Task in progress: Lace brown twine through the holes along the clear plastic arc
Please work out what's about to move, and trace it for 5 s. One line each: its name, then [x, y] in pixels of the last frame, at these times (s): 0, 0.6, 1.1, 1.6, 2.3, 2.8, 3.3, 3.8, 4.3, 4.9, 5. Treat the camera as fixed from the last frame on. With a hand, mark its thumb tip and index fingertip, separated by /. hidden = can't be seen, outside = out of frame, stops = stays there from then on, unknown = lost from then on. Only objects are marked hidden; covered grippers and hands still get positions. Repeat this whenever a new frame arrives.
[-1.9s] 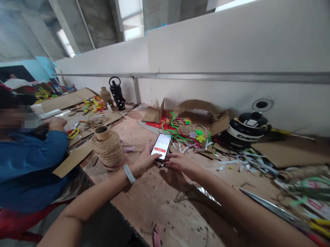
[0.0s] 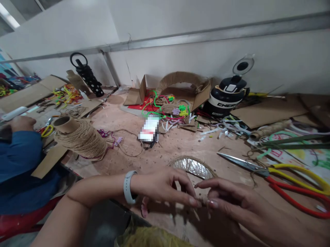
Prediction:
shiny plastic arc edged with brown twine: [193, 167] [185, 161] [178, 161] [177, 161] [177, 160] [185, 161] [178, 162] [171, 164] [167, 167] stops
left hand: [199, 205]/[195, 204] [174, 171]/[172, 170] [173, 170]/[171, 170] [174, 172]/[172, 171] [174, 171]/[171, 170] [176, 168]/[171, 167] [176, 165]/[169, 165] [169, 176]/[166, 176] [173, 181]/[162, 166] [168, 174]/[164, 167] [167, 175]/[164, 167]
right hand: [203, 197]/[197, 196] [181, 165]/[179, 168] [180, 163]/[177, 165] [180, 162]/[177, 165] [179, 161]/[176, 164] [181, 164]/[175, 163] [175, 166]/[173, 166] [171, 168]/[171, 171] [171, 167]/[169, 171] [172, 164]/[172, 168] [172, 164]/[173, 169]

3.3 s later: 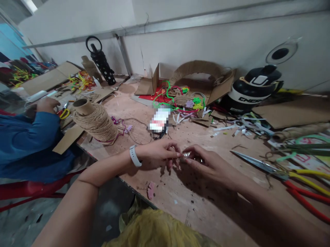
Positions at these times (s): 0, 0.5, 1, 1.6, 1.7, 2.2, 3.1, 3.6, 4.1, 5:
shiny plastic arc edged with brown twine: [187, 155] [179, 157] [174, 159] [175, 159] [175, 158] [177, 157] [176, 158] [176, 157] [176, 157] [180, 154]
left hand: [187, 157]/[179, 156] [179, 167]/[174, 167] [181, 172]/[171, 157] [177, 165]/[173, 158] [176, 166]/[173, 158] [181, 170]/[173, 158] [170, 168]/[169, 162] [173, 165]/[170, 162] [172, 164]/[170, 163] [177, 194]/[177, 160]
right hand: [186, 158]/[183, 158] [181, 159]/[180, 163] [180, 159]/[178, 163] [182, 156]/[181, 160] [182, 157]/[182, 161] [182, 157]/[184, 165] [183, 158]/[185, 162] stops

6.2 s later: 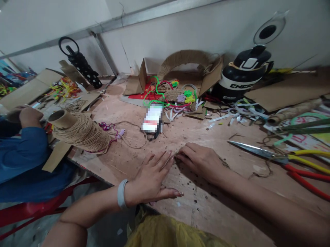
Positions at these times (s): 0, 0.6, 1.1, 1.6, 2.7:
left hand: [179, 198]/[176, 159] [181, 205]/[175, 162] [181, 201]/[175, 160] [182, 198]/[176, 160] [186, 196]/[180, 157]
right hand: [179, 154]/[182, 156] [177, 153]/[182, 155] [180, 153]/[184, 154] [183, 154]/[186, 156] [185, 153]/[186, 154]

